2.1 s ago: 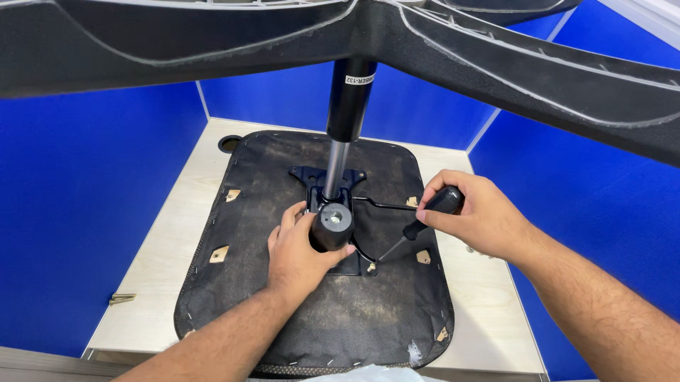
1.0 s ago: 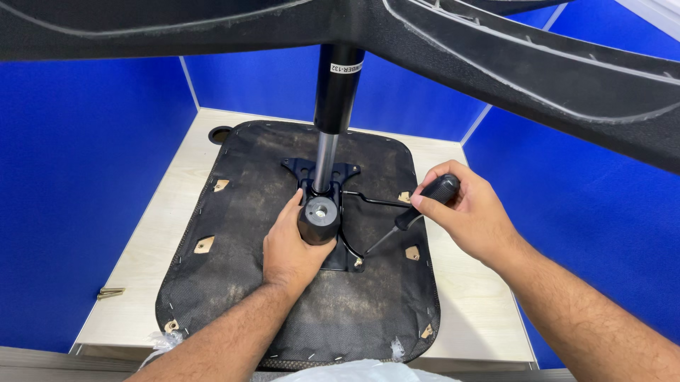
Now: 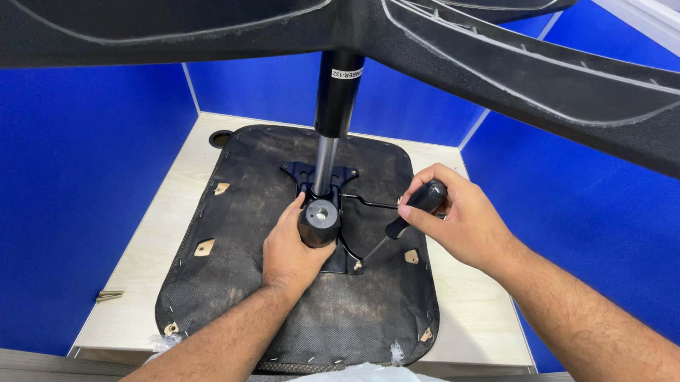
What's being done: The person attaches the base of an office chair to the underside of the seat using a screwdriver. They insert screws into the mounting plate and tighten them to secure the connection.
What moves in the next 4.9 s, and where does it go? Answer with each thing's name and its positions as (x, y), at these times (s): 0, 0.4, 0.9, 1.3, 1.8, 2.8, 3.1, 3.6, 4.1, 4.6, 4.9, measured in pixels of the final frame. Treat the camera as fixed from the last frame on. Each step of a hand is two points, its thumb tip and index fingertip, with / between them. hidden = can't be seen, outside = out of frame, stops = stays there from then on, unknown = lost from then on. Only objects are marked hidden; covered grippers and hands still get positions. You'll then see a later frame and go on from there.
left hand: (334, 240)/(309, 210) (333, 239)/(309, 212) (334, 241)/(309, 213) (334, 240)/(309, 210) (335, 240)/(311, 214) (347, 262)/(341, 238) (407, 245)/(392, 213) (394, 236)/(387, 220) (391, 239)/(390, 220) (389, 241)/(395, 217) (390, 241)/(393, 222)
right hand: (403, 211)/(411, 198) (401, 211)/(408, 197) (407, 222)/(395, 203) (405, 213)/(424, 211) (401, 200)/(420, 204) (403, 229)/(393, 200) (402, 225)/(392, 193) (398, 221)/(386, 191) (409, 215)/(417, 190) (409, 216)/(419, 187) (402, 214)/(388, 181)

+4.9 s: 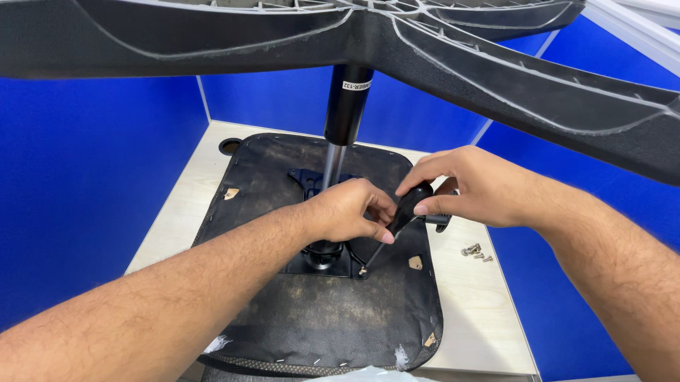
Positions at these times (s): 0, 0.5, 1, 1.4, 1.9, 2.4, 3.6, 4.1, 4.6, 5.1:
right hand: (405, 217)/(391, 185) (412, 213)/(394, 186) (409, 216)/(396, 188) (409, 218)/(429, 197) (417, 222)/(420, 192) (421, 216)/(410, 185) (415, 221)/(395, 192) (408, 215)/(414, 191) (413, 219)/(418, 188) (410, 207)/(461, 209)

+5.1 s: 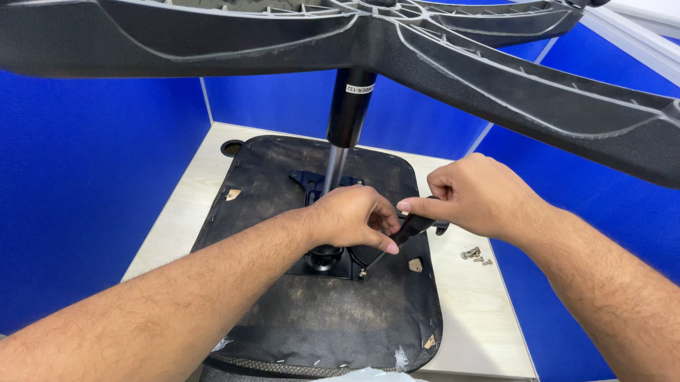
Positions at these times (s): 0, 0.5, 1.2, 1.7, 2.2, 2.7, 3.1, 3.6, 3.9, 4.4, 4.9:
right hand: (413, 212)/(463, 214) (421, 213)/(402, 190) (405, 213)/(466, 218) (425, 229)/(408, 205) (405, 216)/(451, 220) (426, 221)/(416, 196) (403, 218)/(438, 210) (425, 220)/(412, 199) (408, 219)/(413, 193) (399, 218)/(395, 187) (399, 216)/(449, 210)

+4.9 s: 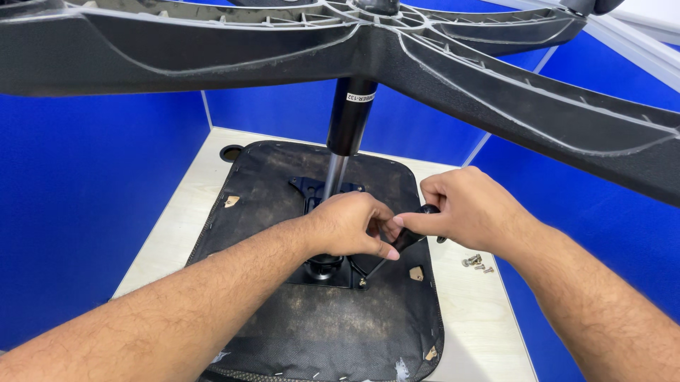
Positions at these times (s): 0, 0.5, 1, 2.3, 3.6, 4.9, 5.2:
left hand: (396, 263)/(392, 238) (392, 255)/(391, 235) (386, 248)/(390, 233) (392, 271)/(388, 244) (390, 268)/(386, 241) stops
right hand: (400, 225)/(451, 220) (407, 236)/(392, 208) (396, 225)/(440, 219) (403, 211)/(452, 236) (408, 246)/(408, 214) (400, 236)/(403, 206) (392, 225)/(439, 221)

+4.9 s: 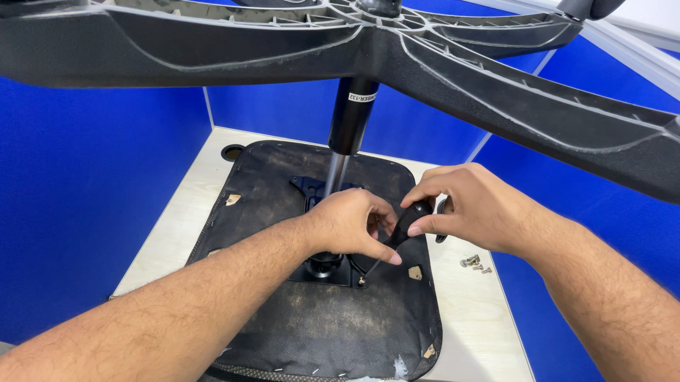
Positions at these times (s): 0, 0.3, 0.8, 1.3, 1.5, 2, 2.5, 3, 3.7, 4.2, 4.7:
left hand: (395, 265)/(389, 237) (396, 265)/(388, 238) (393, 267)/(387, 239) (392, 262)/(381, 243) (391, 264)/(383, 240) (393, 269)/(379, 239) (393, 267)/(382, 236) (391, 263)/(379, 241) stops
right hand: (402, 235)/(405, 206) (394, 224)/(441, 221) (394, 201)/(437, 229) (419, 234)/(400, 204) (418, 229)/(401, 205) (401, 221)/(422, 207) (397, 193)/(428, 226) (411, 222)/(395, 188) (391, 199)/(418, 208) (385, 195)/(428, 224) (409, 234)/(396, 211)

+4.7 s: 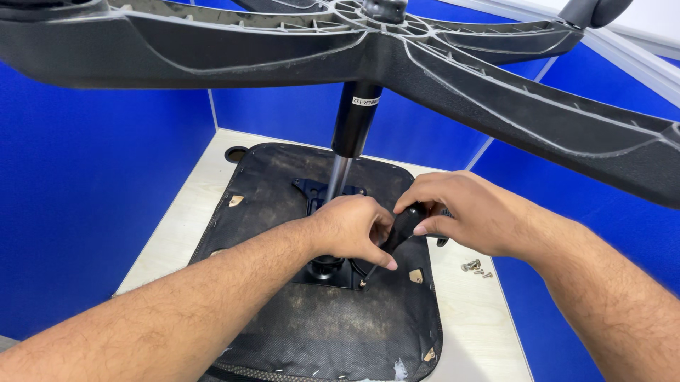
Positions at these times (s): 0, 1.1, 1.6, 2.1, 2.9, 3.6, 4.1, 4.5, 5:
left hand: (390, 269)/(375, 245) (389, 265)/(381, 243) (393, 272)/(387, 236) (391, 268)/(375, 245) (393, 271)/(380, 240) (391, 269)/(376, 247) (390, 270)/(374, 247) (388, 267)/(373, 250) (391, 272)/(380, 245)
right hand: (410, 237)/(397, 214) (398, 237)/(397, 197) (394, 226)/(438, 229) (382, 200)/(435, 233) (390, 228)/(425, 221) (405, 240)/(392, 215) (381, 220)/(430, 230) (405, 244)/(394, 209) (399, 241)/(428, 221)

